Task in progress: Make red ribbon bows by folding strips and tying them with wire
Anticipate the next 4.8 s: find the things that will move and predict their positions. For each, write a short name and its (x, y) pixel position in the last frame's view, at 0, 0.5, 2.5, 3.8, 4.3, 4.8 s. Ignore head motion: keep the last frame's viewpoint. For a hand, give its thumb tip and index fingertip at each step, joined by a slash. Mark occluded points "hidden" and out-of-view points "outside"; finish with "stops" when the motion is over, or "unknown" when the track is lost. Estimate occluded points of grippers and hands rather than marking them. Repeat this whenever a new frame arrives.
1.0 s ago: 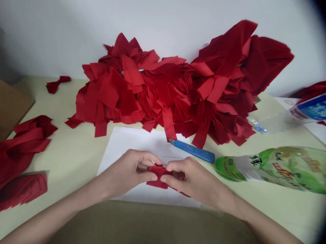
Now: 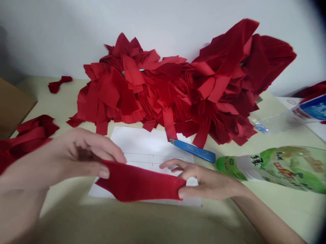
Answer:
red ribbon strip: (140, 183) (162, 161) (157, 168) (155, 162) (154, 163) (157, 163)
green tea bottle: (275, 167) (275, 161) (264, 157) stops
blue utility knife: (193, 150) (192, 148) (201, 150) stops
left hand: (108, 173)/(116, 167) (131, 159)/(134, 154) (108, 160)/(103, 157) unknown
right hand: (181, 195)/(181, 200) (195, 159)/(194, 159) (201, 169)/(202, 153) (218, 168)/(221, 175) (216, 172)/(220, 179) (217, 168)/(222, 176)

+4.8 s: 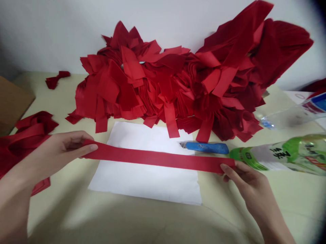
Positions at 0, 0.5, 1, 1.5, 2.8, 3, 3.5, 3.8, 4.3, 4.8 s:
red ribbon strip: (159, 159) (176, 161) (174, 160) (171, 160) (171, 159) stops
left hand: (97, 147)/(93, 146) (166, 160)/(162, 158) (131, 158)/(139, 151) (121, 157)/(126, 149) (156, 183)/(151, 156) (157, 180)/(151, 155) (151, 162)/(156, 148) (152, 159)/(156, 146) (154, 160)/(157, 147) (153, 176)/(151, 152)
right hand: (221, 165)/(226, 173) (215, 164)/(220, 172) (214, 163)/(216, 169) (214, 164)/(215, 168) (212, 163)/(216, 169) (212, 164)/(215, 168) (211, 163)/(213, 168) (211, 164)/(212, 167) (212, 164)/(213, 167) (214, 164)/(217, 170)

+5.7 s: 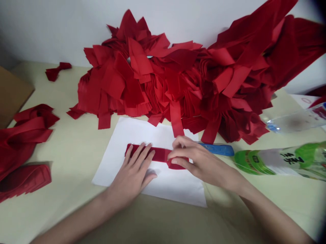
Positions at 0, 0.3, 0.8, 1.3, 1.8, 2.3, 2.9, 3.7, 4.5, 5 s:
left hand: (156, 173)/(154, 152) (156, 172)/(154, 152) (157, 172)/(153, 153) (155, 172)/(154, 154) (155, 171)/(156, 157) (154, 171)/(155, 156) (154, 172)/(155, 157) (154, 172)/(155, 157) (153, 156)/(153, 162) (157, 150)/(157, 152)
right hand: (175, 157)/(170, 163) (163, 151)/(153, 144) (164, 160)/(162, 157) (164, 161)/(158, 161) (205, 159)/(199, 156) (193, 169)/(188, 166) (195, 170)/(190, 167) (194, 170)/(188, 164) (192, 171)/(189, 168) (191, 172)/(189, 169)

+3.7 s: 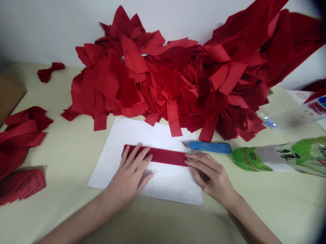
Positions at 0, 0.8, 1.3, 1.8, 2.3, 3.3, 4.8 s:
red ribbon strip: (156, 155) (158, 155) (161, 157) (158, 158) (157, 159) (156, 164) (154, 163)
left hand: (152, 173)/(152, 157) (151, 157)/(151, 163) (154, 150)/(154, 152) (152, 151)/(154, 157) (155, 152)/(155, 158) (152, 165)/(154, 172) (147, 157)/(146, 167)
right hand: (192, 169)/(186, 163) (190, 170)/(187, 167) (189, 171)/(187, 168) (164, 154)/(160, 154) (162, 152)/(160, 158) (159, 168)/(159, 173) (160, 158)/(159, 162)

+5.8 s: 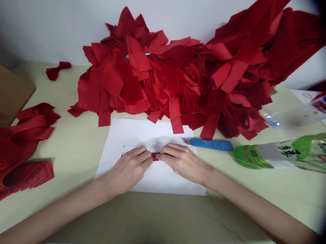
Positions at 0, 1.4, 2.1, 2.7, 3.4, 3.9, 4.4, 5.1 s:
red ribbon strip: (154, 157) (156, 158) (155, 157) (154, 157) (168, 147) (167, 149) (165, 145) (161, 148)
left hand: (145, 160)/(147, 166) (152, 155)/(153, 163) (149, 160)/(148, 165) (152, 154)/(149, 162) (164, 147)/(164, 148) (166, 149)/(169, 145) (164, 144)/(156, 153) (163, 149)/(155, 154)
right hand: (165, 156)/(159, 159) (162, 156)/(161, 159) (160, 160)/(162, 162) (158, 156)/(160, 159) (167, 144)/(166, 155) (167, 147)/(163, 156) (169, 144)/(165, 156) (227, 152)/(227, 154)

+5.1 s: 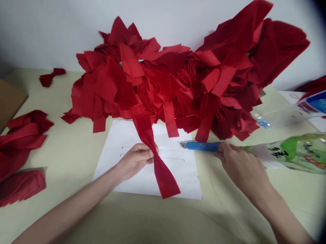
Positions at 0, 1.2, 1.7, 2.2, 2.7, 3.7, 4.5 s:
red ribbon strip: (155, 153) (157, 161) (157, 157) (161, 158) (160, 156) (164, 163) (163, 161)
small wire tie: hidden (175, 142) (186, 140) (166, 151) (161, 156) hidden hidden
green tea bottle: (283, 153) (292, 170) (282, 165) stops
left hand: (157, 154)/(149, 159) (156, 158)/(158, 160) (156, 154)/(156, 157) (160, 156)/(161, 158) (159, 153)/(160, 155) (165, 162)/(163, 165) (163, 161)/(163, 161)
right hand: (221, 153)/(221, 156) (170, 146)/(167, 148) (171, 140)/(166, 137) (163, 155)/(165, 159) (163, 155)/(164, 159) (162, 162)/(173, 164) (163, 159)/(174, 162)

